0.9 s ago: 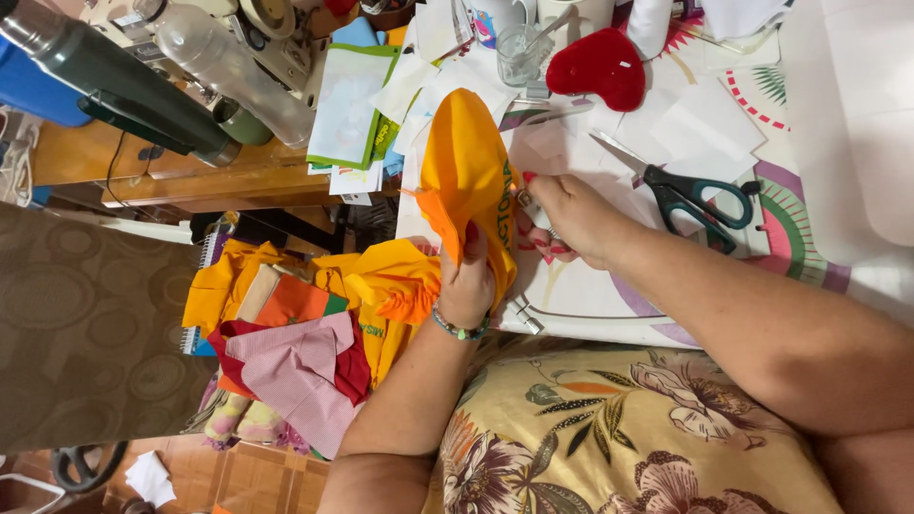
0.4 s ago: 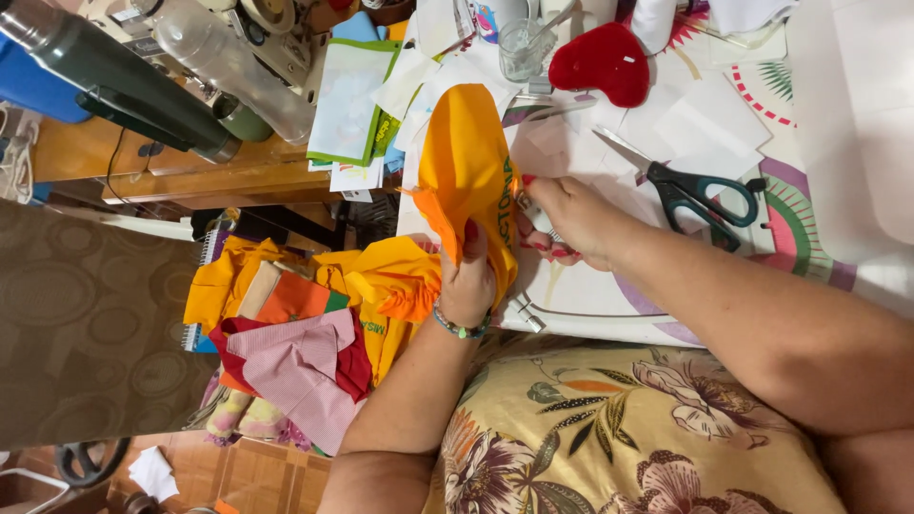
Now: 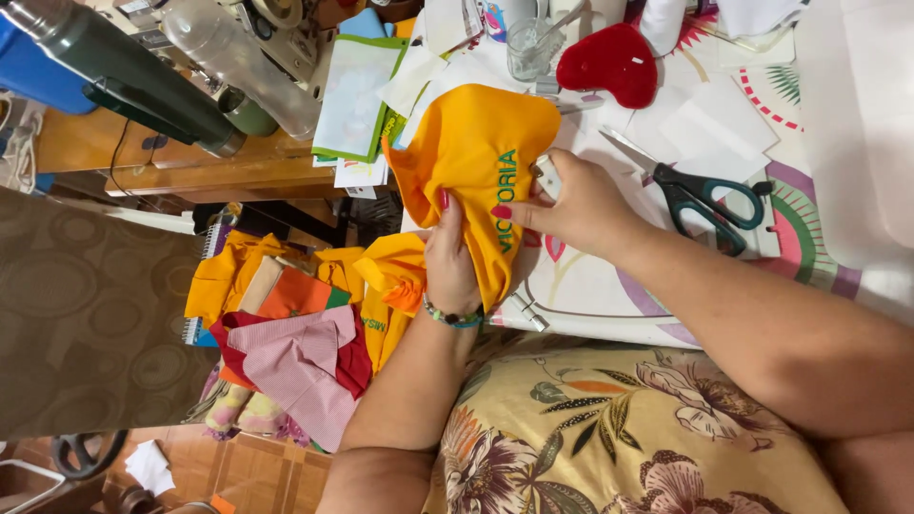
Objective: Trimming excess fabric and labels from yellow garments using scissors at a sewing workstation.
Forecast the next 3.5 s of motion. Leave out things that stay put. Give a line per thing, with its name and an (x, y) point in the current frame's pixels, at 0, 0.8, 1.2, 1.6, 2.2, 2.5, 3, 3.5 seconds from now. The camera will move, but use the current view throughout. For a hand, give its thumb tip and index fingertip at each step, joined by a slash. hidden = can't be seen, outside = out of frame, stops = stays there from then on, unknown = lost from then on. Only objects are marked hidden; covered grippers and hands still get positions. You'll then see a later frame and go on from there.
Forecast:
yellow garment with green VICTORIA lettering: (474, 178) (470, 183) (470, 183) (468, 180) (481, 180) (483, 182) (488, 196) (475, 193)
small white lighter: (548, 177) (564, 196) (545, 233) (560, 217) (585, 168) (576, 163) (574, 161) (568, 185)
left hand: (453, 184)/(489, 171) (439, 176)/(484, 160) (439, 177)/(479, 160) (444, 186)/(476, 170) (448, 185)/(482, 170) (465, 181)/(508, 186) (522, 194)/(501, 196) (504, 195)/(503, 185)
right hand: (504, 201)/(539, 182) (544, 192)/(524, 156) (508, 249)/(488, 189) (535, 216)/(510, 186) (542, 182)/(542, 161) (537, 175)/(545, 160) (535, 165)/(541, 158) (530, 197)/(536, 185)

